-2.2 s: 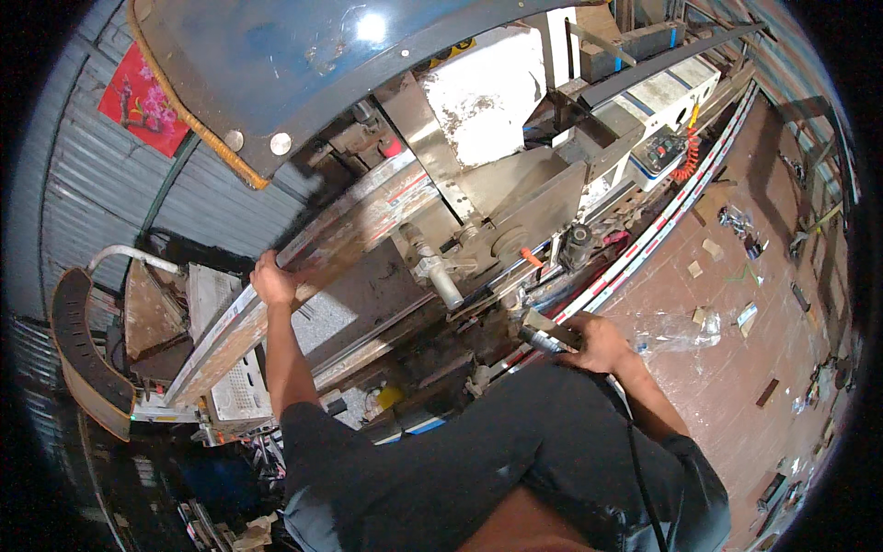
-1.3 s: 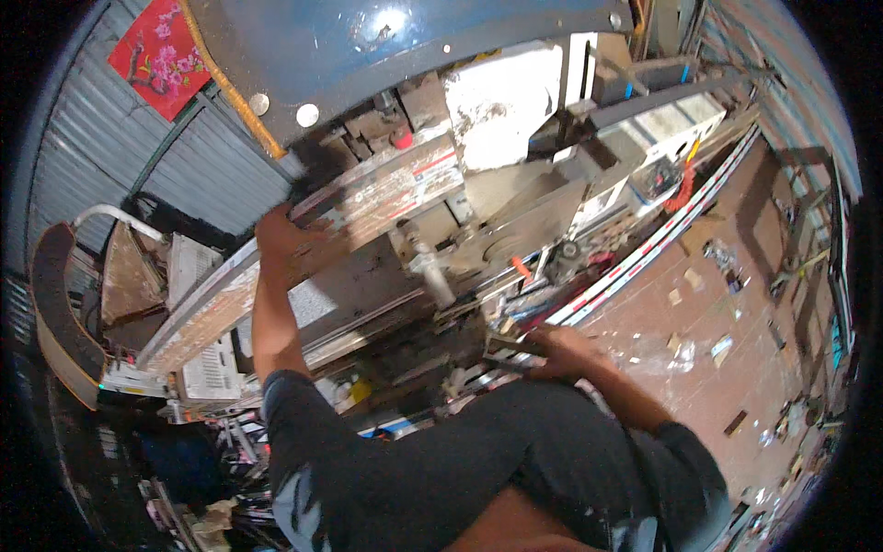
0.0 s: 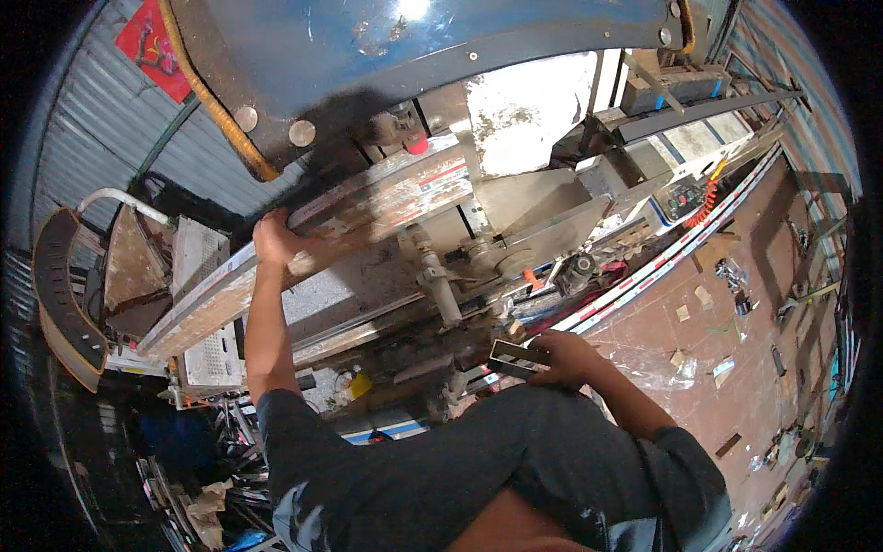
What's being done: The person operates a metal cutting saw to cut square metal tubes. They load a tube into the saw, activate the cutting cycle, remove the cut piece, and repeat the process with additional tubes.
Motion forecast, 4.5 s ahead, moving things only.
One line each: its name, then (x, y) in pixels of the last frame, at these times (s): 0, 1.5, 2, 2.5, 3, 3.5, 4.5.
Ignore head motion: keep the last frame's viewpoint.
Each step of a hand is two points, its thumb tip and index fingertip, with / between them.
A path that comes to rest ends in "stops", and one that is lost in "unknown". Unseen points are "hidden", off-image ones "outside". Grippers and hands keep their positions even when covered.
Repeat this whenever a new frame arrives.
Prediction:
long worn rectangular metal tube: (304, 241) (243, 284) stops
short rectangular metal tube offcut: (520, 360) (449, 367) (459, 371) (462, 381) (480, 399) (509, 419) (439, 488)
left hand: (319, 241)/(289, 216) (356, 472)/(353, 478) (354, 467)/(351, 473) (351, 471)/(351, 474) (363, 486)/(350, 483) (467, 470)/(429, 465) (469, 475)/(446, 454)
right hand: (532, 382)/(532, 351) (479, 383)/(458, 347) (481, 394)/(470, 358) (486, 401)/(468, 363) (503, 413)/(481, 382) (531, 427)/(502, 417) (459, 500)/(443, 480)

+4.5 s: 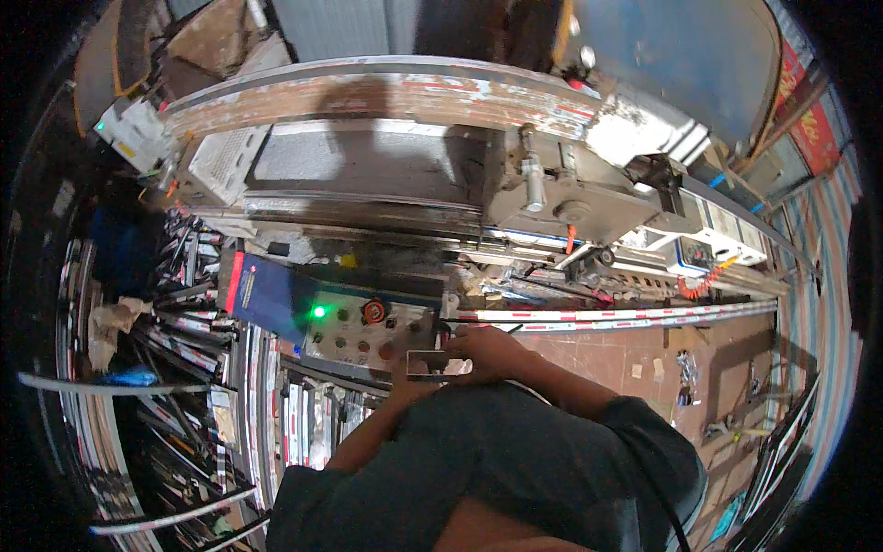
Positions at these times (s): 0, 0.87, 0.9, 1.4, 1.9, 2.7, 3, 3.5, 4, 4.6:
short rectangular metal tube offcut: (439, 364) (437, 363) (437, 363) (431, 353) (434, 353) (435, 356) (435, 358) (451, 333) (465, 323) (506, 317)
left hand: (450, 378)/(439, 345) (441, 362)/(438, 346) (440, 362)/(438, 346) (443, 360)/(439, 342) (438, 355)/(434, 337) (435, 362)/(432, 343) (434, 367)/(429, 346) (435, 370)/(434, 348) (466, 361)/(459, 345) (509, 348)/(500, 318)
right hand: (456, 384)/(444, 358) (454, 381)/(446, 350) (455, 381)/(447, 350) (454, 372)/(442, 343) (452, 371)/(446, 340) (451, 377)/(449, 347) (451, 375)/(452, 348) (461, 363)/(467, 327) (460, 356)/(475, 327) (538, 368)/(542, 355)

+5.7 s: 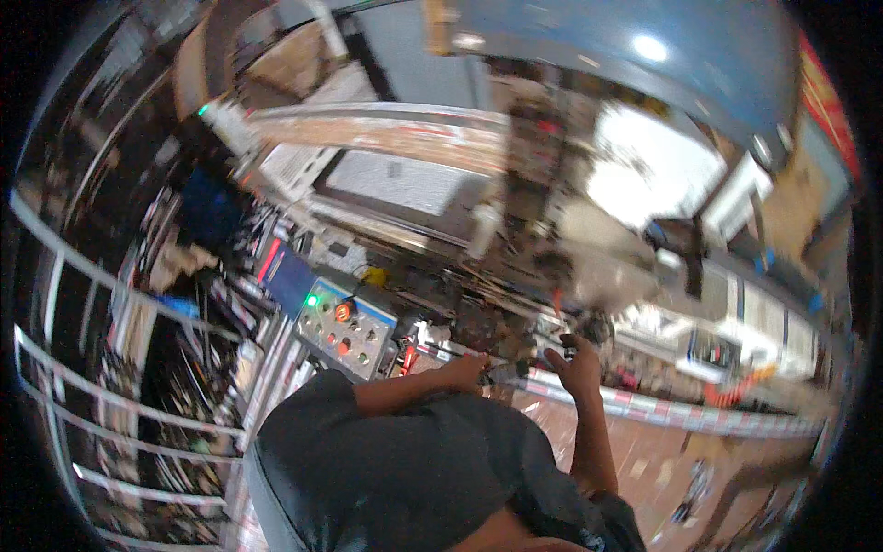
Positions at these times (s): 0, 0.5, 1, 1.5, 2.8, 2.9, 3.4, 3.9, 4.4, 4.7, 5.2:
short rectangular metal tube offcut: (502, 373) (438, 331) (411, 318) (425, 316) (306, 325) (310, 314) (307, 312) (299, 316) (306, 357) (306, 348) (327, 401)
left hand: (481, 394)/(486, 364) (429, 361)/(432, 327) (409, 345)/(402, 321) (423, 343)/(413, 310) (318, 332)/(300, 330) (321, 325)/(302, 323) (313, 321)/(296, 315) (309, 333)/(294, 336) (317, 364)/(303, 363) (316, 358)/(301, 357) (329, 418)/(319, 414)
right hand: (549, 351)/(566, 340) (464, 154)/(472, 124) (469, 131)/(494, 114) (468, 131)/(490, 114) (475, 131)/(493, 117) (483, 125)/(491, 121) (468, 128)/(483, 113) (475, 125)/(480, 115) (464, 136)/(485, 114) (463, 138)/(480, 115) (459, 134)/(476, 118)

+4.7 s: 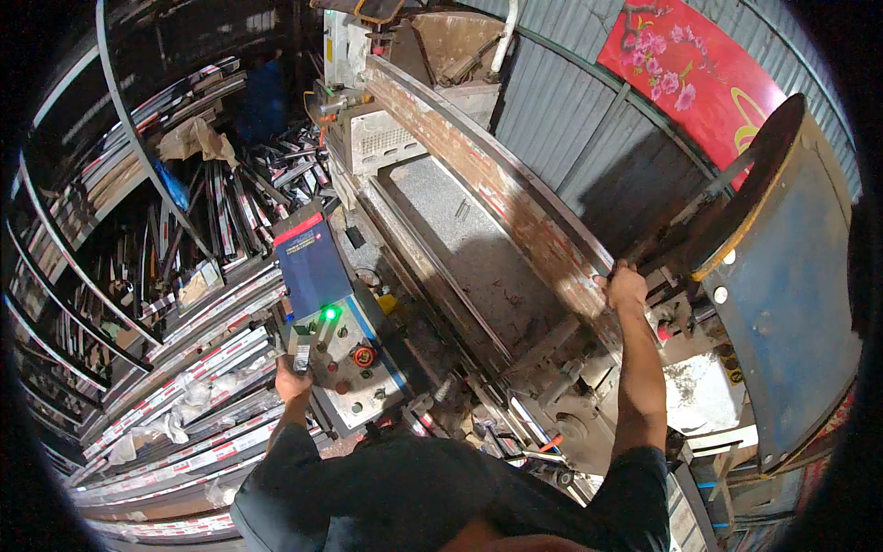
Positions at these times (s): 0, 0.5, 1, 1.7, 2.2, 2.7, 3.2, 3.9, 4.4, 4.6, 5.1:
long worn rectangular metal tube: (508, 190) (516, 206) (497, 185) (570, 237) stops
short rectangular metal tube offcut: (302, 349) (289, 404) (285, 393) (346, 469) (323, 445) (343, 423) (358, 424) (453, 423) (584, 454) (597, 445) (620, 378)
small tape measure: hidden hidden hidden hidden hidden hidden hidden (269, 391) (482, 456) (587, 462) (623, 404)
left hand: (308, 367)/(291, 356) (283, 423)/(273, 412) (288, 411)/(273, 398) (349, 468)/(352, 444) (340, 464)/(324, 452) (335, 434)/(346, 437) (377, 404)/(372, 398) (277, 385)/(271, 382) (547, 445)/(560, 433) (571, 428)/(584, 417) (589, 407)/(611, 379)
right hand: (597, 282)/(622, 272) (598, 277)/(617, 272) (571, 245)/(595, 238) (365, 364)/(364, 376) (326, 417)/(324, 441) (337, 412)/(345, 417) (367, 440)/(381, 426) (457, 445)/(467, 418) (580, 471)/(596, 448) (609, 465)/(600, 453) (640, 400)/(627, 395)

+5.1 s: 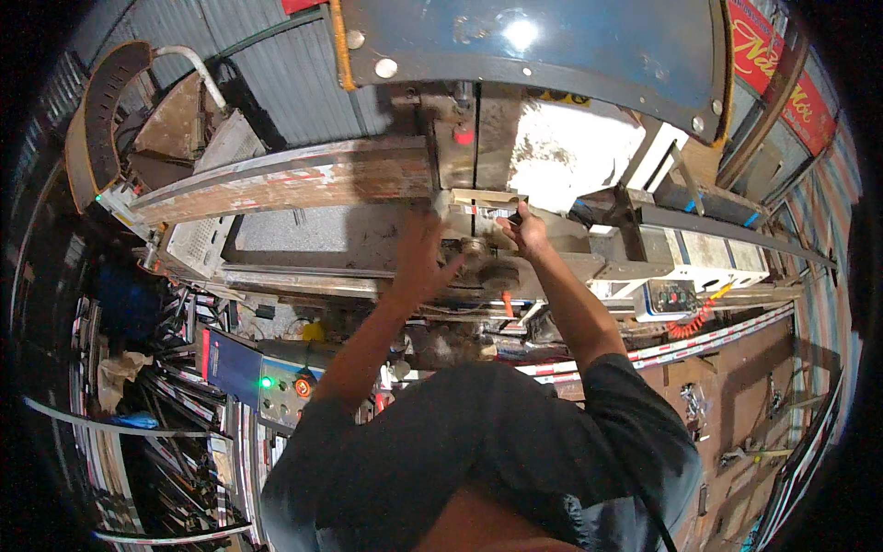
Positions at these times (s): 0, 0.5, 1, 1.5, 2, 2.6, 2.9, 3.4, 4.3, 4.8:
long worn rectangular metal tube: (283, 179) (283, 179) (283, 179) (283, 179) (283, 179) (243, 193) (255, 186) (237, 189) (210, 200) (206, 199)
short rectangular metal tube offcut: (483, 206) (472, 190) (470, 190) (466, 196) (465, 191) stops
small tape measure: (513, 219) (498, 210) (497, 210) (489, 212) (495, 222) (498, 221) (501, 224) (495, 223) (490, 227) (501, 224)
left hand: (456, 259)/(443, 222) (391, 380)/(381, 364) (392, 379)/(378, 366) (411, 359)/(397, 345) (412, 366)/(400, 353) (363, 200)/(354, 145) (375, 189)/(366, 147) (324, 196)/(314, 161) (238, 210)/(234, 179) (233, 206)/(232, 182)
right hand: (522, 202)/(510, 210) (506, 197)/(498, 202) (506, 196)/(497, 200) (498, 195)/(488, 200) (500, 194)/(497, 200) (484, 220)/(500, 212) (486, 222)/(503, 218) (481, 221)/(500, 218) (482, 226)/(502, 220) (491, 229)/(513, 218)

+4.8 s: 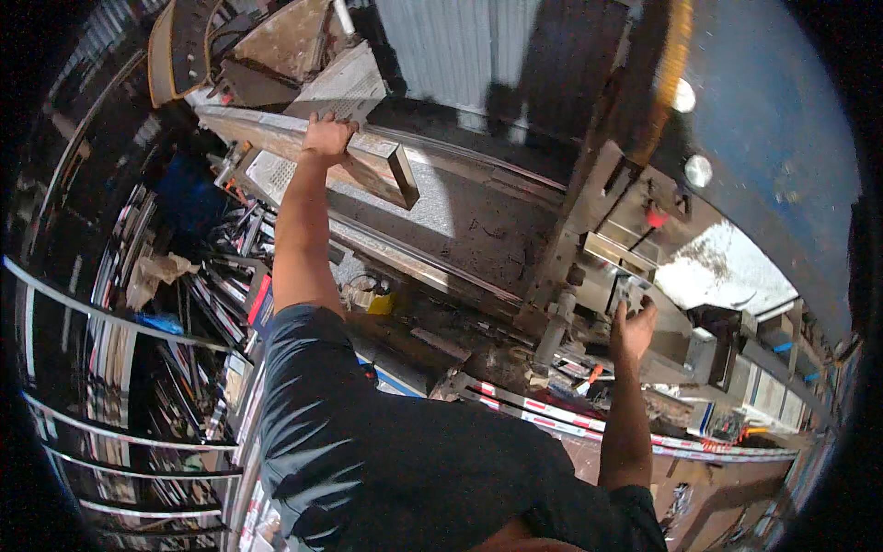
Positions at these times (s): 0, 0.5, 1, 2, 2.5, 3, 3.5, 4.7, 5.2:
long worn rectangular metal tube: (306, 142) (270, 148) (259, 150) (246, 148) (282, 136) (279, 135) (289, 129) (278, 152) (278, 152)
short rectangular metal tube offcut: (618, 257) (618, 257) (618, 257) (618, 257) (618, 257) (618, 257) (618, 257) (618, 257) (589, 252)
left hand: (339, 159)/(345, 130) (286, 162)/(288, 141) (284, 157)/(287, 145) (283, 148)/(291, 137) (329, 130)/(340, 123) (320, 127)/(332, 120) (326, 126)/(328, 123) (499, 305)/(500, 285) (540, 234)/(541, 221)
right hand: (622, 301)/(644, 295) (616, 299)/(638, 296) (622, 297)/(637, 294) (622, 298)/(635, 296) (624, 300)/(636, 302) (623, 299)/(632, 301) (624, 306)/(640, 305) (611, 305)/(628, 295) (561, 448)/(568, 445)

